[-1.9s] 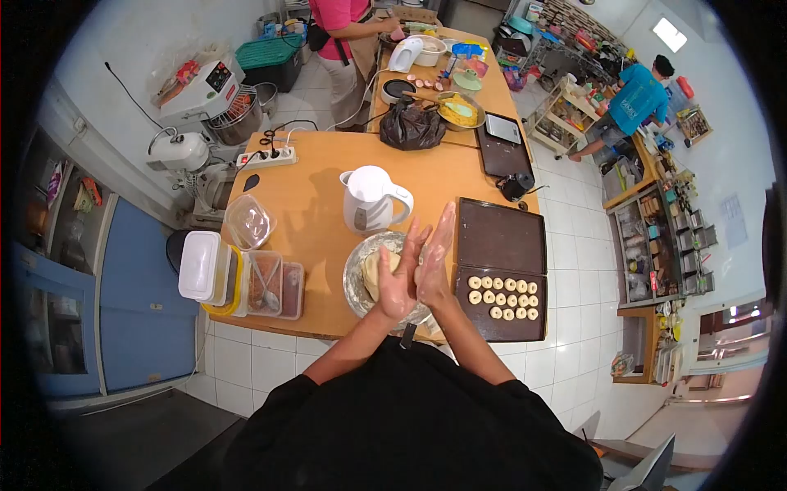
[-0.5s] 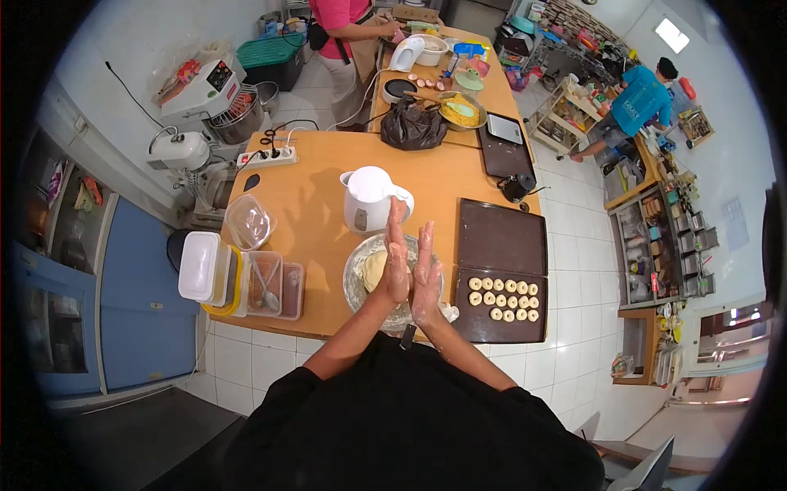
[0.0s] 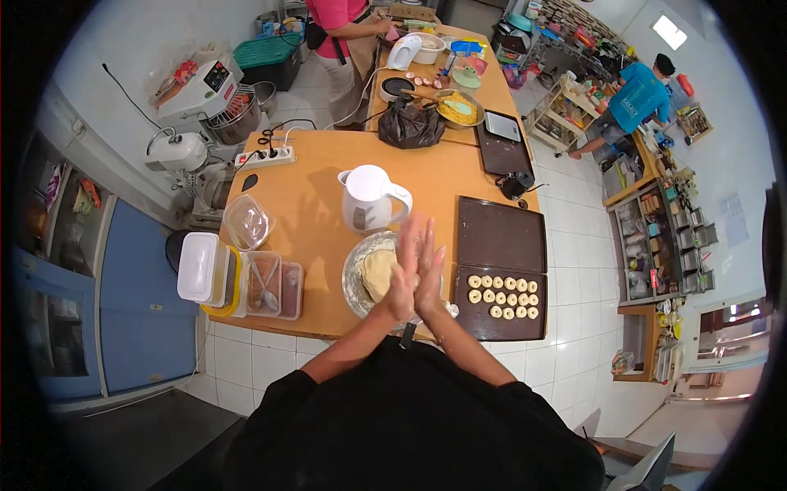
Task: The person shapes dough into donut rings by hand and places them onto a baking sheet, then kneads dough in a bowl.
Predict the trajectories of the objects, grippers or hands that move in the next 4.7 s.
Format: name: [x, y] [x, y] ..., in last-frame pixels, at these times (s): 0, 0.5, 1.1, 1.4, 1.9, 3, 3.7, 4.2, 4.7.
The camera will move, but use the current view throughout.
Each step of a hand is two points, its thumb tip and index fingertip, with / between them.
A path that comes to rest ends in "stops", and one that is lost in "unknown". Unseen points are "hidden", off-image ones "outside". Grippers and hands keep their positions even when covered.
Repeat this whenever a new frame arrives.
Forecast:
small piece of dough: [418, 278] [426, 280] [410, 283] [408, 284] [406, 285] [392, 275] [409, 275] [410, 278] [413, 281]
left hand: [386, 262]/[408, 210] [398, 272]/[426, 229] [384, 247]/[408, 209] [395, 272]/[415, 225] [373, 250]/[397, 204] [354, 238]/[390, 257] [392, 224]/[412, 203] [384, 228]/[403, 197] [385, 252]/[407, 202]
right hand: [444, 244]/[430, 220] [464, 239]/[451, 208] [442, 261]/[428, 220] [411, 254]/[435, 218] [442, 276]/[431, 223] [476, 262]/[471, 217] [428, 256]/[434, 218] [442, 239]/[437, 210] [443, 241]/[434, 213]

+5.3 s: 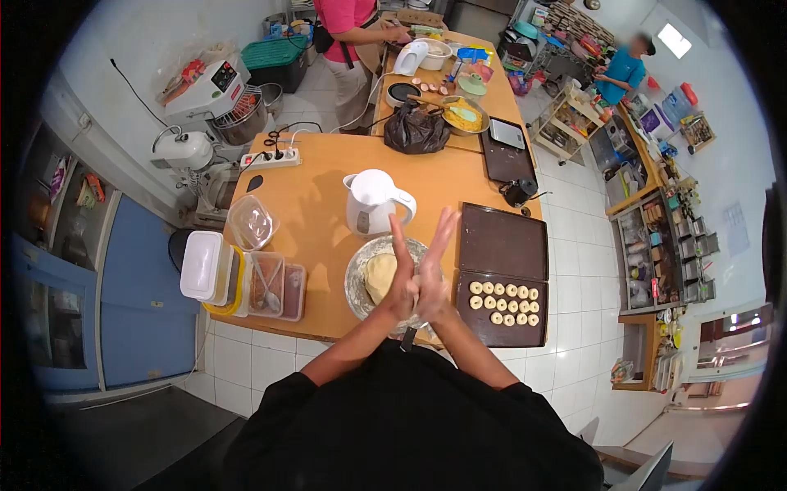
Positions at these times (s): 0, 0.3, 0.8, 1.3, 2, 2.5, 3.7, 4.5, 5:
left hand: [397, 290]/[392, 210] [393, 300]/[396, 219] [354, 235]/[395, 206] [373, 246]/[424, 226] [382, 239]/[413, 211] [370, 232]/[424, 218] [376, 236]/[418, 221] [373, 239]/[416, 214] [365, 247]/[410, 222]
right hand: [417, 281]/[456, 215] [437, 259]/[466, 209] [387, 295]/[426, 222] [381, 294]/[404, 218] [365, 291]/[375, 225] [378, 289]/[387, 230] [371, 294]/[376, 243] [374, 269]/[385, 219] [369, 289]/[372, 240]

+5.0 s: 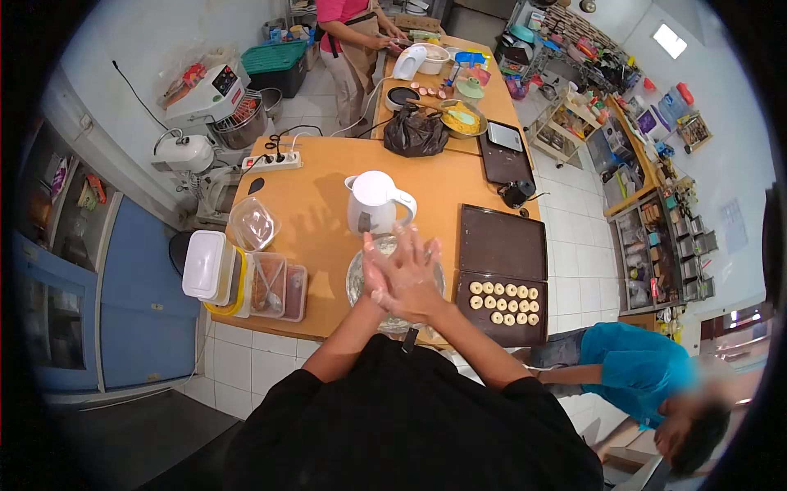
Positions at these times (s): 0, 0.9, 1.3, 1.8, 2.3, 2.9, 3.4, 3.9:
right hand: [371, 285]/[375, 237] [375, 262]/[382, 218] [370, 270]/[377, 224] [397, 301]/[402, 263] [390, 304]/[397, 270] [392, 303]/[402, 266] [387, 310]/[392, 274] [398, 297]/[404, 263]

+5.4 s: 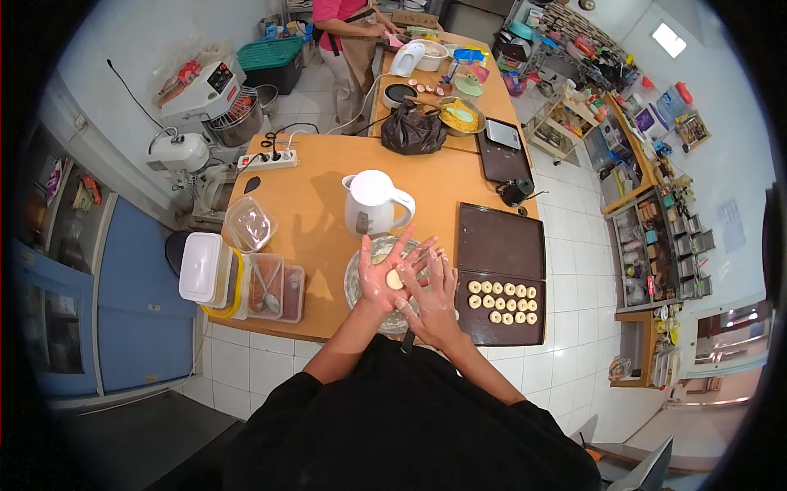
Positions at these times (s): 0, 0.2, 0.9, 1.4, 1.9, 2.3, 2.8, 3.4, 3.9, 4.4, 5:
right hand: [398, 300]/[403, 265] [397, 299]/[403, 264] [394, 310]/[397, 280] [395, 299]/[404, 265] [401, 293]/[401, 267] [401, 296]/[403, 276] [400, 300]/[404, 281] [399, 313]/[397, 280] [400, 314]/[397, 273] [403, 312]/[400, 273] [402, 318]/[398, 278]

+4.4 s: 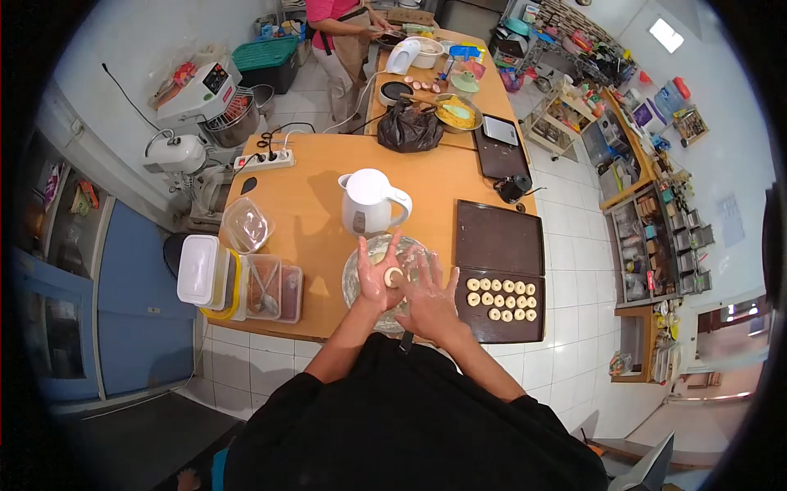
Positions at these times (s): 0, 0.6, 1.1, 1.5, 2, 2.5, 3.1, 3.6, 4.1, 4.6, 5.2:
left hand: [357, 237]/[402, 227] [357, 238]/[400, 230] [354, 240]/[399, 230] [351, 239]/[400, 231] [353, 240]/[401, 234] [348, 242]/[380, 217] [353, 241]/[397, 236] [341, 242]/[388, 230] [356, 241]/[400, 235] [358, 242]/[404, 235] [360, 239]/[412, 237]
right hand: [401, 311]/[398, 272] [400, 318]/[396, 277] [404, 314]/[395, 278] [400, 320]/[394, 281] [400, 318]/[394, 282] [394, 304]/[387, 276] [408, 307]/[390, 277] [388, 305]/[382, 279] [390, 297]/[390, 280] [392, 298]/[391, 277] [399, 293]/[393, 278]

